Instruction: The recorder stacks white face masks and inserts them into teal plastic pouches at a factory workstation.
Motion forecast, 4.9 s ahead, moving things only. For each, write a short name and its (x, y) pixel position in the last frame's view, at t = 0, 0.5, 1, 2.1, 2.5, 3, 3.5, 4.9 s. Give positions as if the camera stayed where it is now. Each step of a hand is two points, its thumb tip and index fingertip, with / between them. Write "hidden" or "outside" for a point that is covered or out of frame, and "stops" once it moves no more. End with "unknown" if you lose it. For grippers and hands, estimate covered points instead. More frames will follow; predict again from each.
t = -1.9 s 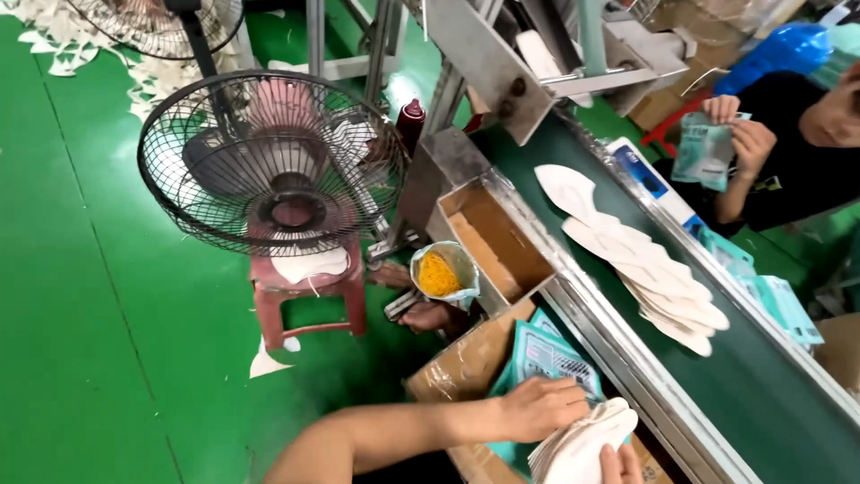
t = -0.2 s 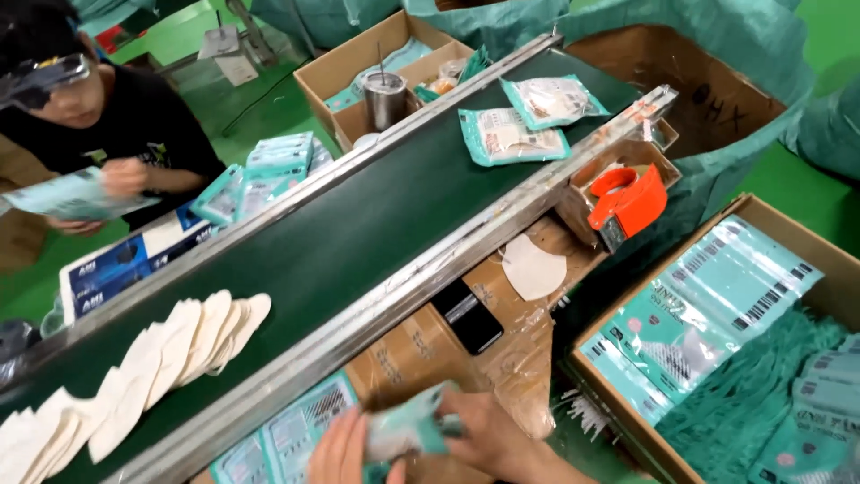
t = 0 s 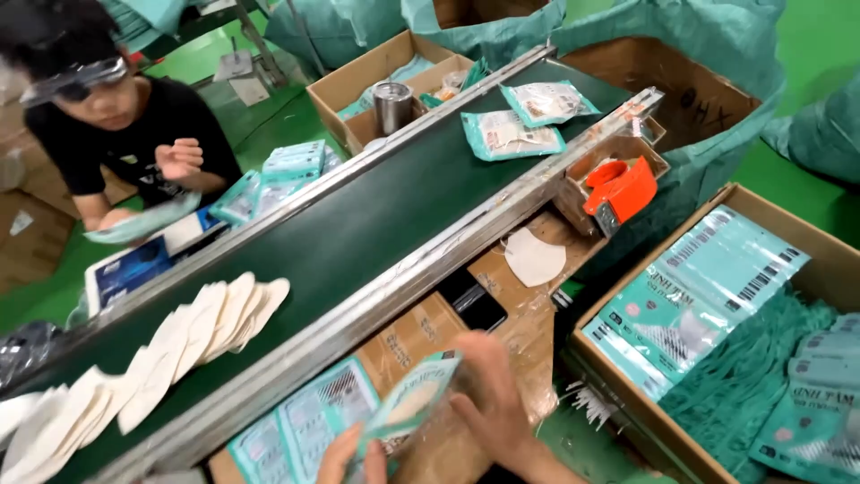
teal plastic pouch: (407, 403) outside outside (463, 225) (487, 156) stops
stack of teal plastic pouches: (306, 425) (306, 425) (306, 425) (306, 425) (309, 460) (298, 471) (290, 464) (282, 468)
stack of white face masks: hidden (37, 447) (37, 447) (37, 447) (37, 447) (37, 447) (37, 447) (438, 416)
left hand: (372, 439)/(368, 432) outside outside (411, 447)/(387, 422) (296, 475)/(244, 473) outside outside (398, 433)/(392, 387)
right hand: (449, 393)/(447, 366) (430, 420)/(427, 413) (417, 420)/(413, 413) unknown

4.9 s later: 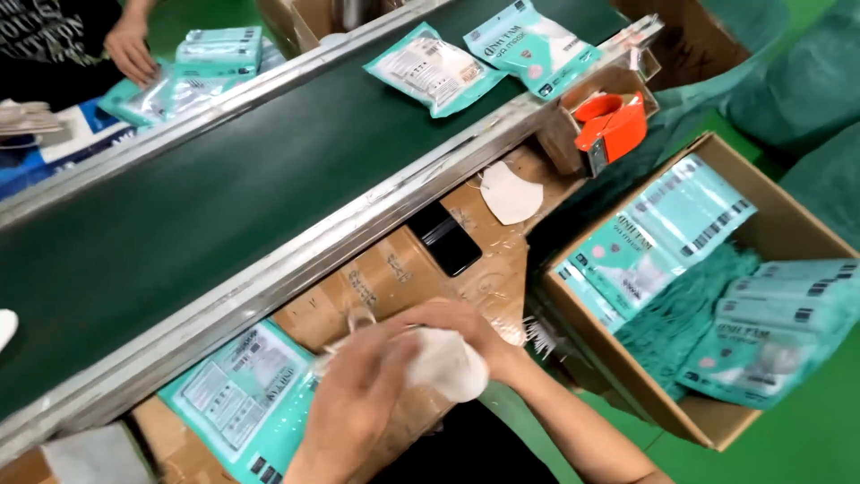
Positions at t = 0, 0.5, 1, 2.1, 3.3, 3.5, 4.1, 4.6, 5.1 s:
stack of white face masks: (433, 360) (422, 347) (427, 341) (353, 358) hidden hidden hidden hidden hidden
teal plastic pouch: (246, 395) (246, 395) (246, 395) (236, 428) (371, 308) (373, 325) (362, 435) (368, 432) (330, 163)
stack of white face masks: hidden hidden outside outside outside outside outside outside (138, 254)
left hand: (401, 381)/(403, 332) (432, 376)/(376, 318) (439, 375)/(385, 315) (305, 413)/(298, 411) (413, 367)/(404, 353) (436, 422)/(430, 395) (293, 451)/(287, 434) (344, 423)/(338, 418) (184, 257)/(125, 224)
right hand: (416, 363)/(396, 317) (426, 374)/(432, 295) (431, 373)/(442, 286) (361, 335)/(353, 317) (416, 344)/(408, 336) (423, 344)/(418, 336) (403, 360)/(398, 349) (397, 373)/(395, 366) (341, 282)/(325, 255)

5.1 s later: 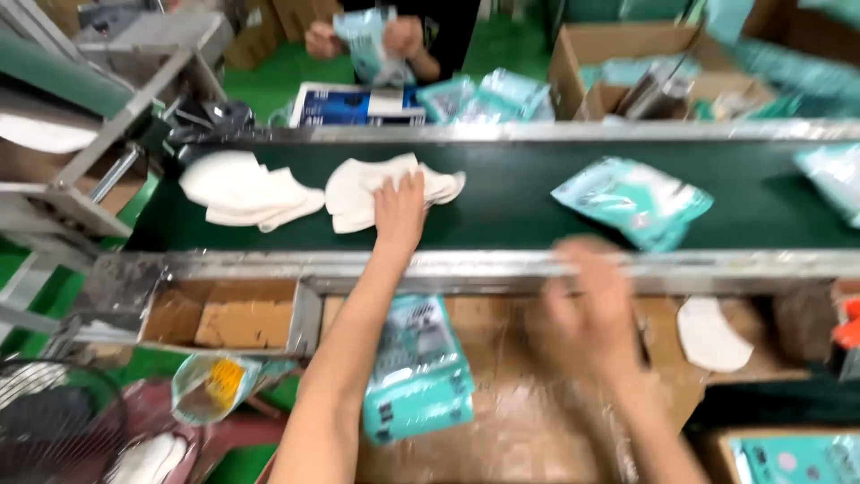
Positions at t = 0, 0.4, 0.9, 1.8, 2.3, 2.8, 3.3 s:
stack of white face masks: (390, 191) (593, 370) (574, 380) (586, 406) (594, 366) (474, 377) (506, 380)
teal plastic pouch: (414, 360) (414, 360) (414, 360) (414, 360) (414, 360) (373, 346) (448, 318)
left hand: (432, 207)/(417, 167) (568, 369)/(585, 332) (552, 403)/(539, 333) (564, 423)/(540, 342) (465, 402)/(466, 386) (429, 368)/(428, 357) (449, 378)/(432, 360)
right hand: (559, 284)/(567, 256) (575, 361)/(583, 320) (566, 399)/(617, 331) (561, 411)/(611, 343) (605, 378)/(602, 359) (476, 361)/(474, 352) (506, 363)/(510, 342)

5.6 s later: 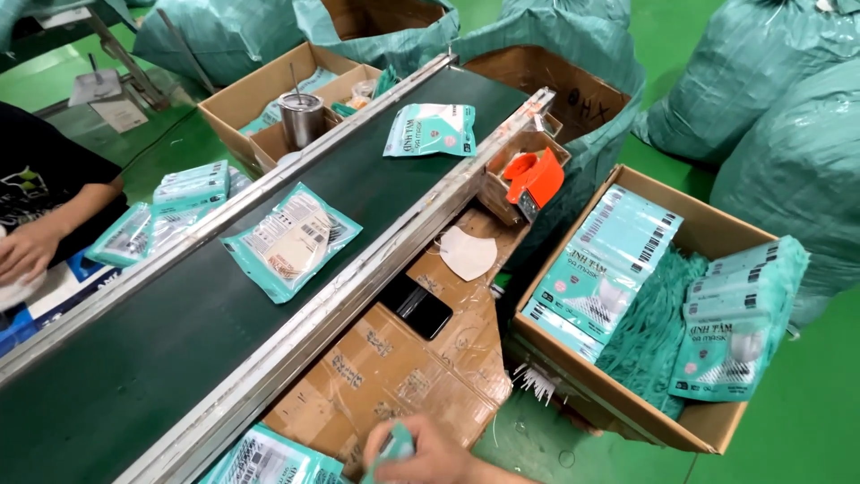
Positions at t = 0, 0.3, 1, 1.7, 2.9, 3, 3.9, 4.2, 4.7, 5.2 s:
stack of teal plastic pouches: (273, 461) (273, 461) outside outside outside outside outside stops
teal plastic pouch: (390, 453) (330, 477) (364, 201) stops
stack of white face masks: hidden hidden outside outside outside outside (413, 396) (398, 391) (409, 396) (403, 413)
right hand: (378, 471)/(382, 463) (333, 478)/(340, 459) (316, 471)/(311, 426) (315, 461)/(313, 420) (306, 438)/(299, 406) (320, 416)/(312, 401) (429, 400)/(412, 360) (428, 424)/(417, 343) (432, 418)/(424, 330) (423, 430)/(413, 351)

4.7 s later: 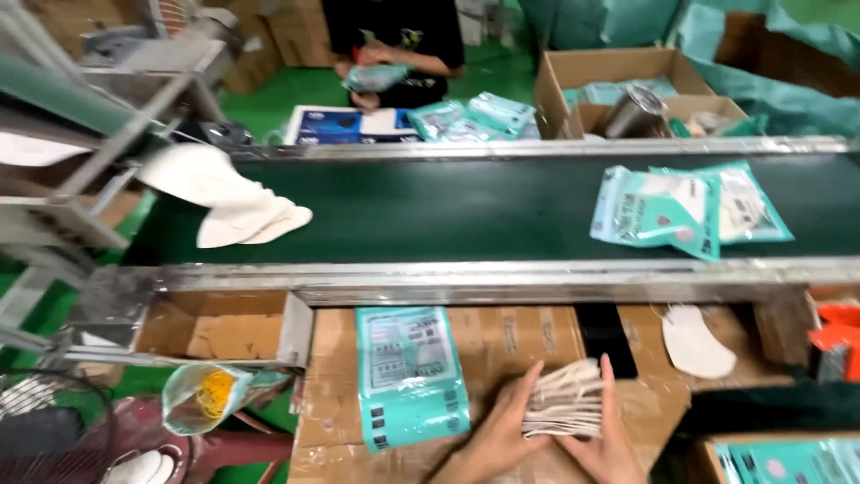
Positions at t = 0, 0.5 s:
right hand: (551, 432)/(607, 362) (543, 434)/(586, 368)

